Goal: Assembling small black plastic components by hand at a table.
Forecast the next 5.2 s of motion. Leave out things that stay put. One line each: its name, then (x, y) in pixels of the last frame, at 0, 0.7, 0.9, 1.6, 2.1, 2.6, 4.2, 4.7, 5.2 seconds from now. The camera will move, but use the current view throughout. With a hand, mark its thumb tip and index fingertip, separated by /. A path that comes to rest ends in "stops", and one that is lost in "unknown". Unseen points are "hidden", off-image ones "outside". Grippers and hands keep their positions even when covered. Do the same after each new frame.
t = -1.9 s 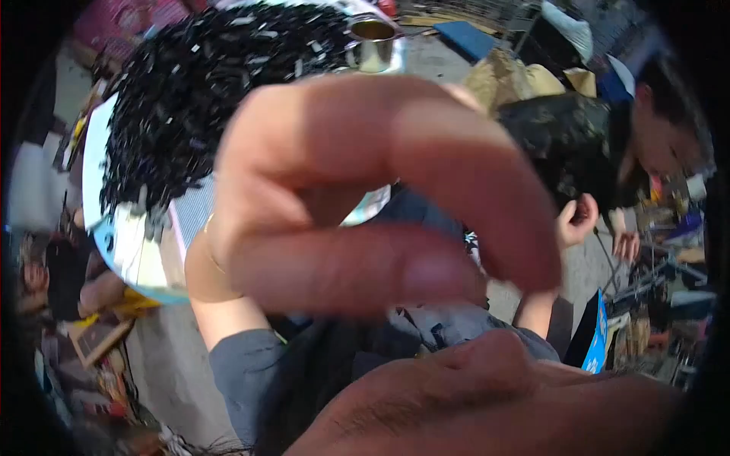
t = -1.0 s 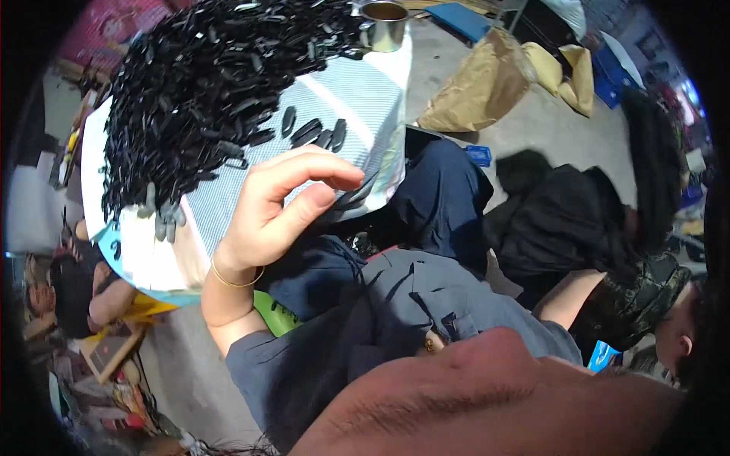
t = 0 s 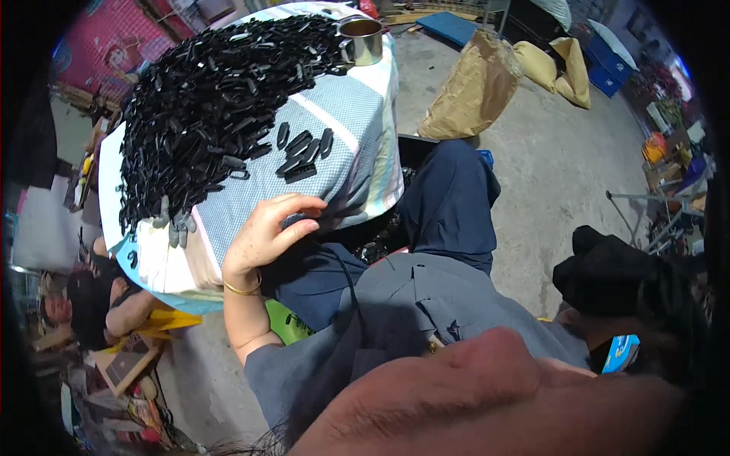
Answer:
black garment: (622, 282) (640, 266) (658, 253) hidden hidden hidden hidden hidden hidden
bunch of black plastic clips: (302, 153) (302, 153) (302, 153) (302, 153) (302, 153) (302, 153) (319, 164) (383, 178) hidden
left hand: (314, 225)/(319, 206) (284, 231)/(290, 213) (276, 233)/(280, 214) (255, 224)/(259, 207) (251, 220)/(258, 203) (251, 218)/(258, 201) (308, 179)/(266, 138) (355, 191)/(345, 136) (274, 178)/(260, 147)

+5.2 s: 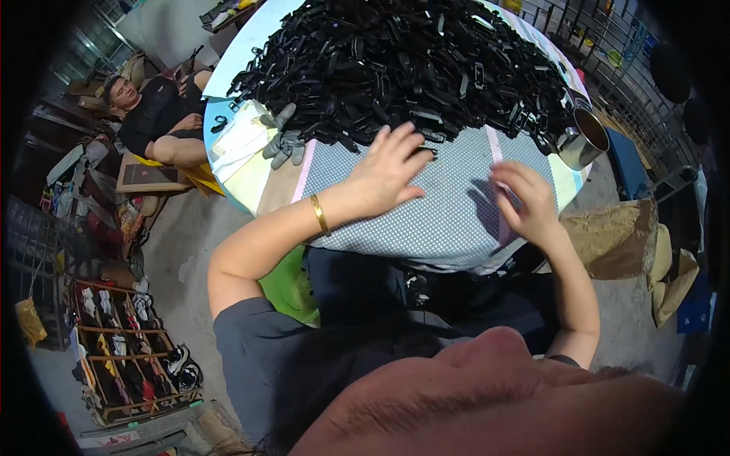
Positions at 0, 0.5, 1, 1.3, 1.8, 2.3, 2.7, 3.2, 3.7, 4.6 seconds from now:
black plastic clip: hidden hidden (442, 141) (457, 162) (480, 187) (483, 176) (489, 177) (492, 184) (488, 201) (480, 219)
small black plastic frame: hidden hidden hidden (486, 170) (496, 186) (496, 179) hidden hidden hidden hidden
left hand: (423, 201)/(436, 162) (439, 156)/(443, 144) (455, 185)/(465, 175) (458, 171)/(462, 157) (485, 173)/(491, 168) (479, 187)/(488, 177) (478, 182)/(485, 164) (476, 170)/(490, 163) (480, 184)/(486, 166) (436, 140)/(439, 128)
right hand: (501, 191)/(496, 179) (451, 104)/(457, 101) (471, 114)/(471, 95) (487, 178)/(488, 165) (500, 195)/(499, 176) (495, 191)/(496, 171) (492, 192)/(497, 176) (476, 197)/(480, 184) (489, 217)/(494, 203) (518, 143)/(511, 123)

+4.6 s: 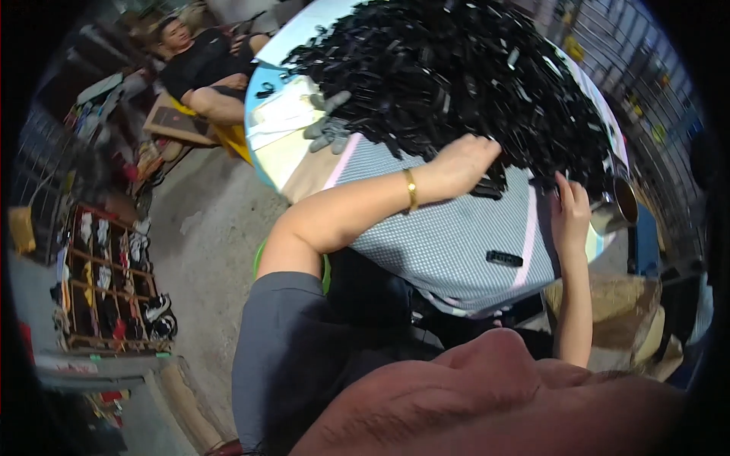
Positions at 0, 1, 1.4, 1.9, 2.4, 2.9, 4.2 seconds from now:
black plastic clip: hidden (490, 146) (518, 224) (527, 214) (534, 222) (539, 218) (533, 254)
small black plastic frame: hidden (547, 198) (547, 198) (547, 198) (547, 198) (547, 198) (546, 223)
left hand: (482, 169)/(488, 158) (486, 144)/(483, 121) (514, 211)/(521, 222) (518, 216)/(519, 216) (512, 222)/(522, 208) (517, 220)/(529, 203) (486, 208)/(495, 190)
right hand: (558, 195)/(558, 174) (536, 227)/(540, 214) (543, 230)/(543, 220) (527, 226)/(525, 216) (532, 226)/(525, 220) (524, 225)/(533, 222) (537, 232)/(540, 209)

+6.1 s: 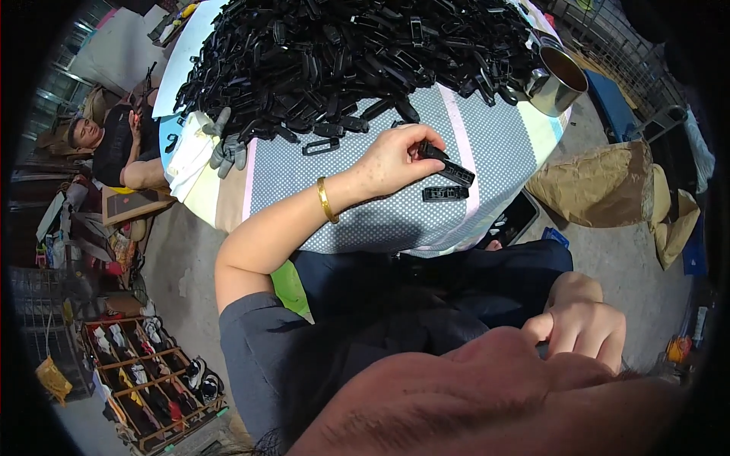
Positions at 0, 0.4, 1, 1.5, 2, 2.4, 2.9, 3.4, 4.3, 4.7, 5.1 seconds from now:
black plastic clip: (431, 152) (433, 152) (440, 151) (432, 155) (435, 165) (438, 172) (446, 147) (445, 146) (435, 139) (430, 154) (425, 169)
left hand: (437, 168)/(438, 149) (439, 170)/(439, 152) (438, 167)/(439, 148) (441, 169)/(437, 152) (445, 178)/(447, 163) (448, 190)/(451, 175) (446, 160)/(446, 137) (440, 159)/(441, 139) (436, 144)/(446, 123) (445, 191)/(452, 173) (417, 130)/(424, 115)
right hand: (596, 389)/(588, 371) (593, 395)/(584, 391) (580, 398)/(577, 406) (529, 186)/(526, 171) (532, 202)/(528, 188) (517, 196)/(516, 182) (458, 168)/(456, 144) (453, 161)/(454, 139) (441, 157)/(442, 137) (430, 144)/(423, 124) (458, 147)/(456, 132)

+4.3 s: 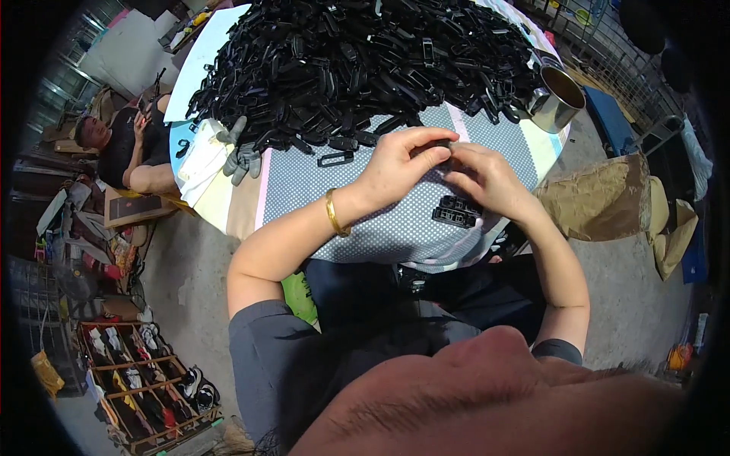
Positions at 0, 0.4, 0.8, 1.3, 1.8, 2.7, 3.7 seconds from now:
black plastic clip: (445, 154) (443, 183) (441, 209) stops
black plastic clip: hidden hidden hidden (422, 139) (445, 147) (444, 139) (443, 135)
small black plastic frame: hidden hidden (450, 155) (464, 146) (456, 150) hidden hidden
left hand: (445, 159)/(454, 140) (452, 203)/(458, 187) (425, 147)/(432, 133) (431, 137)/(434, 123) (442, 156)/(454, 135) (429, 126)/(442, 119) (439, 142)/(445, 124)
right hand: (448, 172)/(449, 154) (437, 160)/(430, 141) (463, 163)/(462, 149) (475, 156)/(473, 144) (469, 157)/(459, 148) (434, 152)/(433, 148) (451, 152)/(451, 133)

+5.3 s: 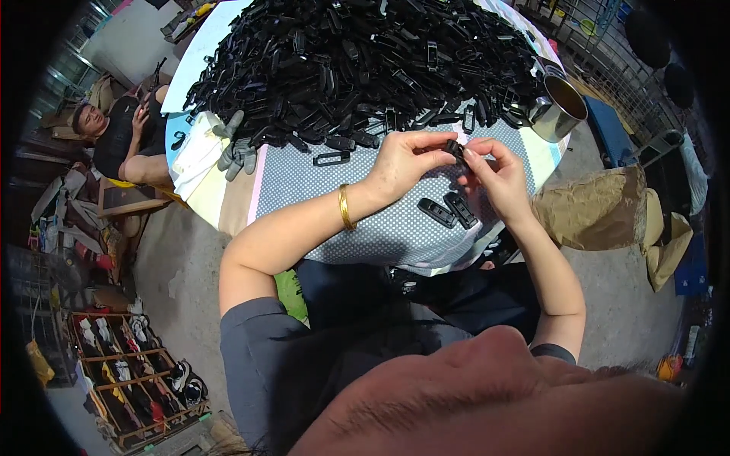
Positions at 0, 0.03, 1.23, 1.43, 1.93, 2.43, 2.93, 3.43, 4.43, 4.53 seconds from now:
black plastic clip: (457, 153) (458, 153) (434, 196) stops
black plastic clip: hidden hidden hidden hidden hidden hidden (444, 144) (449, 143) (422, 191) (422, 188)
small black plastic frame: hidden hidden (423, 142) (428, 147) (452, 151) (451, 152) (455, 149) hidden hidden hidden
left hand: (447, 161)/(453, 141) (447, 161)/(452, 140) (410, 111)/(413, 97) (396, 107)/(401, 92) (400, 120)/(406, 108) (415, 99)/(421, 86) (437, 149)/(446, 131) (440, 146)/(449, 124) (440, 188)/(429, 173) (426, 144)/(408, 143)
right hand: (464, 155)/(462, 151) (462, 154)/(462, 151) (435, 156)/(432, 141) (438, 162)/(440, 153) (462, 163)/(456, 143) (468, 153)/(464, 145) (460, 153)/(454, 145) (453, 154)/(460, 134) (442, 143)/(435, 132) (418, 155)/(420, 139)

